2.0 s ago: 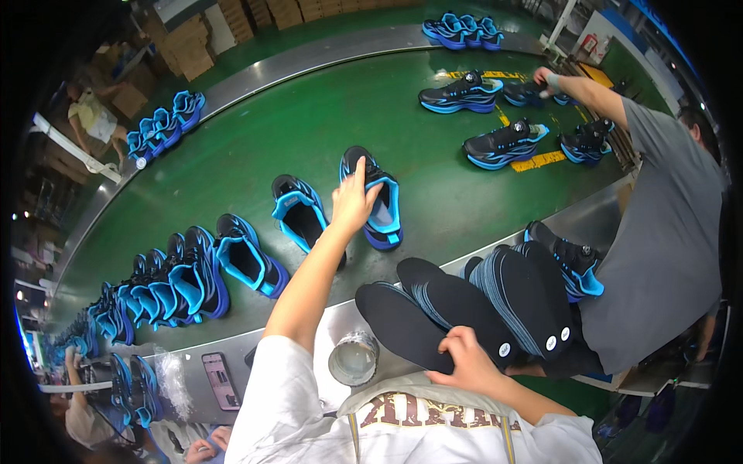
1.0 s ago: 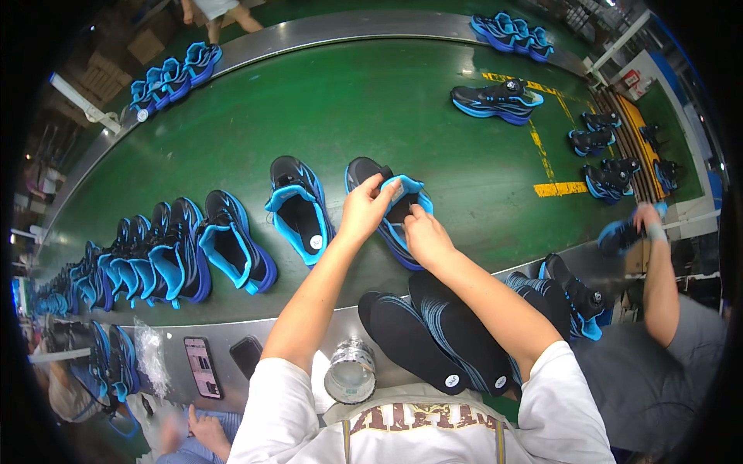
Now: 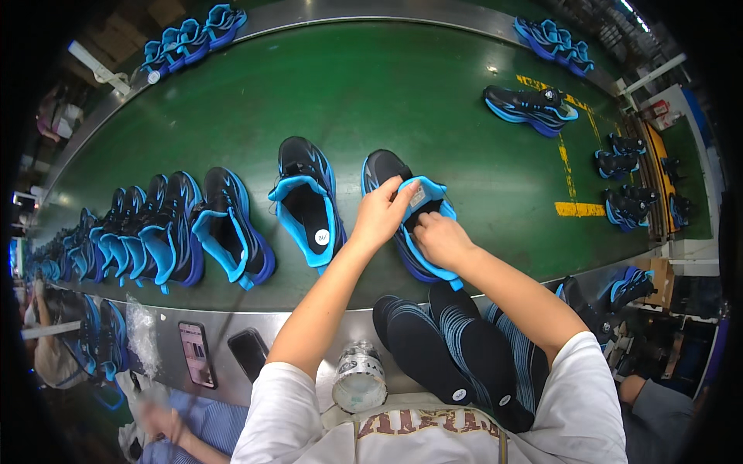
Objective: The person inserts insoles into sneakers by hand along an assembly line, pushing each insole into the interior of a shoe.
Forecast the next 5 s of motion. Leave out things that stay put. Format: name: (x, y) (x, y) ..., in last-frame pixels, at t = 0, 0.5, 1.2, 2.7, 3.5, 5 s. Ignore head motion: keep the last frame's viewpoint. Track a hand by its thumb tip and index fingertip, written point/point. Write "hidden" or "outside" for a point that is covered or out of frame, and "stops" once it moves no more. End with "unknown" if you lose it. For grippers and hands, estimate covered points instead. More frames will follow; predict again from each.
black and blue sneaker: (409, 216) (410, 216) (414, 216) (384, 212) (390, 222) (390, 222)
black and blue sneaker: hidden (562, 214) (562, 214) (562, 214) (492, 241) (470, 214)
black insole with blue underside: (423, 217) (420, 222) (419, 242) stops
black insole with blue underside: hidden hidden hidden (493, 350) (507, 351) (487, 219)
left hand: (413, 187)/(401, 201) (419, 196)/(408, 196) (422, 234)/(420, 215) (384, 247)/(381, 239) (481, 210)/(478, 183) (475, 182)/(462, 180)
right hand: (416, 241)/(421, 238) (423, 247)/(425, 242) (443, 302)/(448, 294) (484, 333)/(493, 308) (496, 385)/(518, 370) (491, 240)/(491, 241)

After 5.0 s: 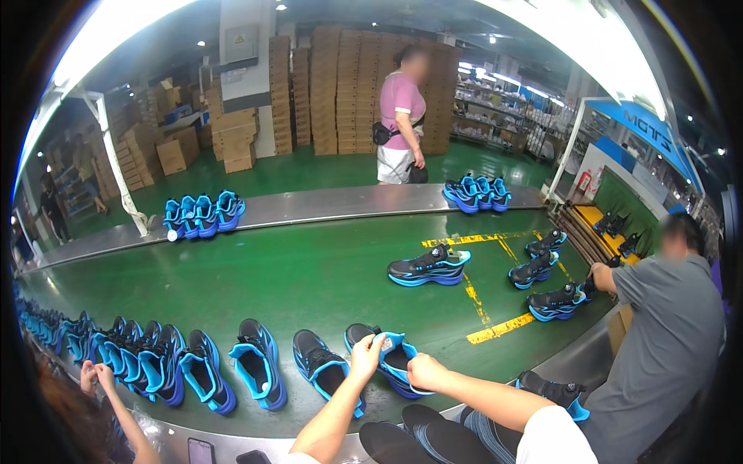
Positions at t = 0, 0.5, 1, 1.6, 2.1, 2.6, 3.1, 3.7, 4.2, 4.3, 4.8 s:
left hand: (384, 336)/(379, 338) (386, 340)/(384, 343) (384, 336)/(381, 345) (385, 339)/(384, 347) (394, 336)/(385, 334) (385, 346)/(377, 342) (385, 353)/(381, 345) (381, 357)/(376, 353) (347, 368)/(345, 375) (361, 417)/(359, 420) (422, 463)/(418, 458)
right hand: (408, 374)/(411, 375) (409, 387)/(415, 376) (401, 369)/(405, 367) (406, 382)/(410, 378) (393, 373)/(388, 365) (384, 376)/(381, 371) (418, 391)/(416, 376) (418, 403)/(417, 395) (427, 406)/(423, 385) (452, 421)/(450, 403) (482, 460)/(485, 438)

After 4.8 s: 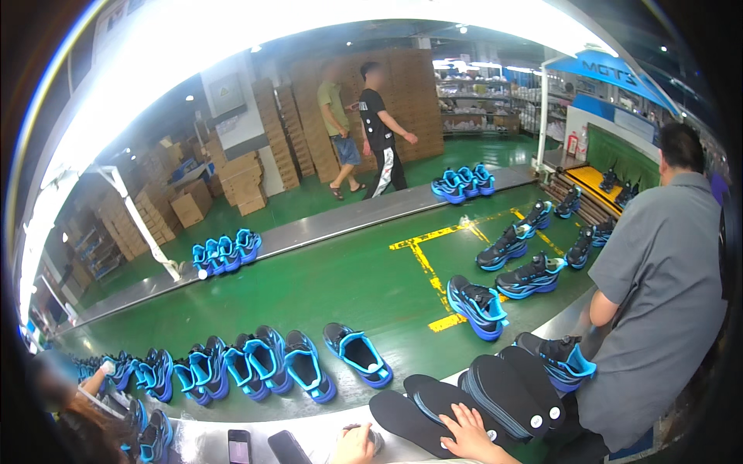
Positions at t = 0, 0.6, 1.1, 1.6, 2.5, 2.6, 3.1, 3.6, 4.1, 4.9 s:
left hand: (377, 435)/(373, 430) outside outside (582, 456)/(599, 438) (396, 433)/(367, 409) (424, 429)/(397, 400) (430, 428)/(411, 408) (434, 426)/(416, 411) (442, 423)/(424, 409) (448, 423)/(430, 408)
right hand: (443, 438)/(444, 415) (459, 436)/(464, 410) (458, 432)/(462, 409) (467, 430)/(471, 405) (487, 416)/(489, 396) (491, 415)/(494, 395) unknown

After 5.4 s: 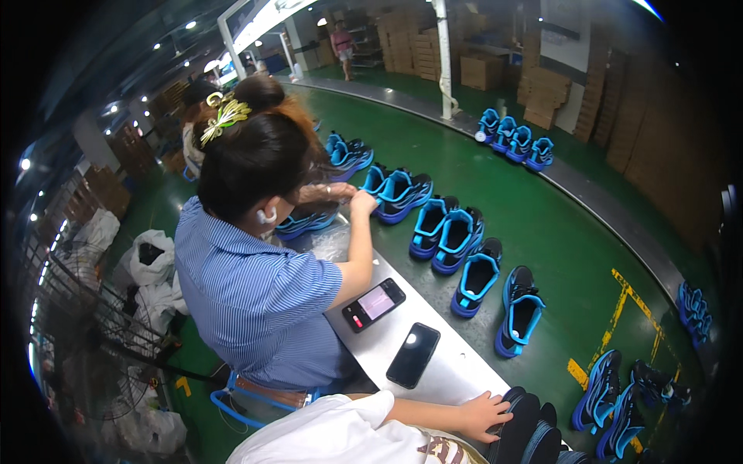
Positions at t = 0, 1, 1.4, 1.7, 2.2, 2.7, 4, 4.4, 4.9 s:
black insole with blue underside: hidden hidden hidden (527, 433) (529, 438) (550, 443) (617, 396) (614, 398) (605, 399)
left hand: (491, 437)/(508, 416) outside (554, 454)/(581, 436) (504, 457)/(520, 436) (507, 463)/(520, 443) (536, 441)/(547, 420) (616, 383)/(608, 373) (618, 379)/(614, 366) (621, 381)/(611, 382)
right hand: outside outside outside/(519, 461) outside outside outside (596, 414)/(597, 414) (588, 416)/(597, 416) (594, 405)/(594, 400)

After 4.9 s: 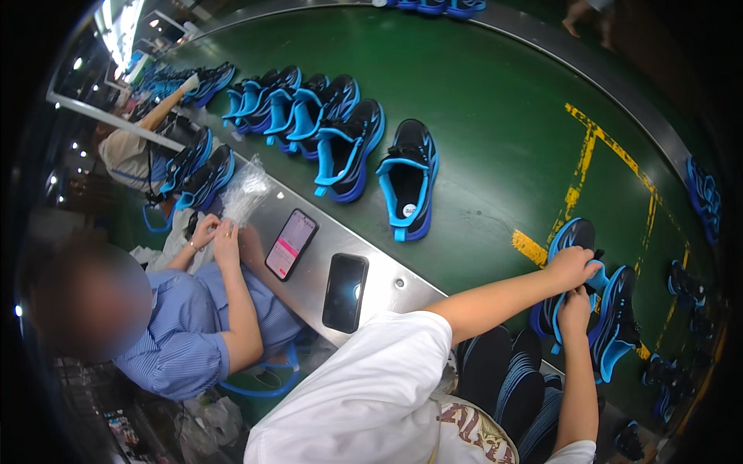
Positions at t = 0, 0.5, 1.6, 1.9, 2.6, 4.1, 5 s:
black and blue sneaker: (615, 322) (615, 322) (615, 322) (615, 322) (615, 322) (603, 298) (593, 300)
black insole with blue underside: hidden hidden hidden hidden (543, 399) (626, 411) (594, 311)
left hand: (598, 266)/(585, 264) (599, 269)/(589, 262) (582, 263)/(588, 253) (573, 284)/(585, 262) (565, 251)/(576, 237) (626, 272)/(621, 252) (618, 288)/(602, 286)
right hand: (567, 294)/(567, 286) (565, 316)/(565, 296) (547, 321)/(553, 322) (546, 350)/(555, 341) (522, 402)/(549, 379) (616, 426)/(615, 423) (585, 327)/(584, 329)

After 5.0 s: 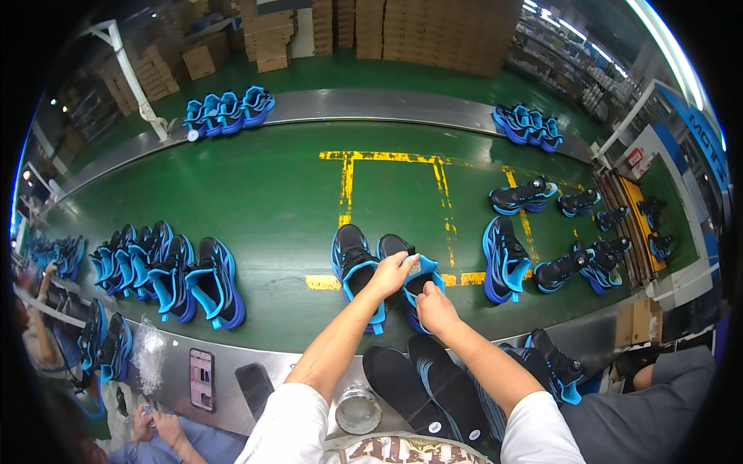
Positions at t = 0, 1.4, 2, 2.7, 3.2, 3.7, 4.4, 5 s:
black and blue sneaker: (412, 278) (417, 281) (418, 281) (422, 275) (420, 278) (423, 277) (429, 279) (439, 288)
black insole with blue underside: (419, 285) hidden hidden hidden hidden (435, 292) stops
left hand: (418, 254)/(407, 264) (431, 261)/(420, 252) (436, 264)/(426, 257) (454, 268)/(440, 255) (437, 264)/(429, 262) (424, 268)/(424, 252) (418, 282)/(413, 279) (394, 370)/(390, 356)
right hand: (421, 302)/(423, 304) (428, 285)/(420, 277) (438, 292)/(431, 280) (430, 284)/(419, 272) (434, 296)/(421, 288) (437, 321)/(442, 315) (453, 350)/(454, 327) (454, 421)/(465, 397)

